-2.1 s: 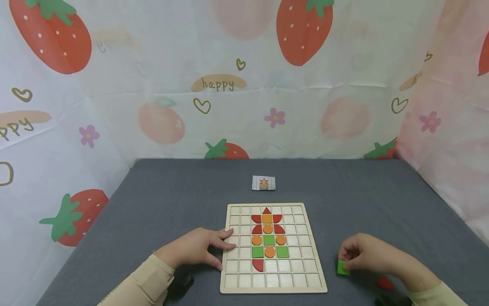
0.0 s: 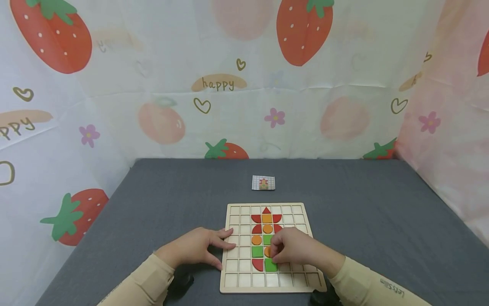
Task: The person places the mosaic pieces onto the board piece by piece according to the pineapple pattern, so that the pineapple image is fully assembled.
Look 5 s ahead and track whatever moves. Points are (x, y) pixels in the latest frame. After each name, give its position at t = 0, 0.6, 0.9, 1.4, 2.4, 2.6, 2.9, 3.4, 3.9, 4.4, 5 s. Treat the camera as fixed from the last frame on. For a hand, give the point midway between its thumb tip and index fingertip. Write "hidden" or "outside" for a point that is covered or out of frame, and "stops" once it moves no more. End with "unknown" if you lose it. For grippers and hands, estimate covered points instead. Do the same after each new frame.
red quarter-circle mosaic tile: (384, 283) (384, 283) (384, 283) (384, 283) (384, 283) (384, 283) (383, 283) (382, 283) (369, 267) (350, 251) (319, 247)
right hand: (268, 253) (269, 253) (277, 245) (309, 239) (358, 258) (365, 264) (369, 270) (372, 274) (358, 260) (341, 243) (311, 241)

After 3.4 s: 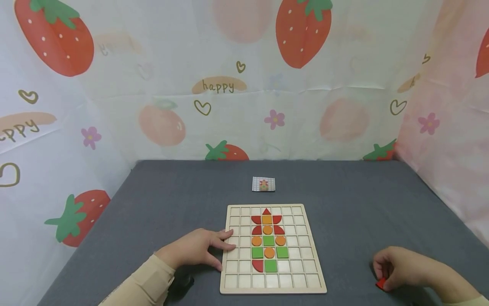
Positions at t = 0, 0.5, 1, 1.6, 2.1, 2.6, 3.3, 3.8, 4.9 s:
red quarter-circle mosaic tile: (381, 284) (368, 268) (348, 251) (318, 247) (291, 260) (284, 264) stops
right hand: (371, 275) (357, 261) (340, 244) (310, 242) (284, 249) (279, 252) (279, 254) (276, 255) (279, 259)

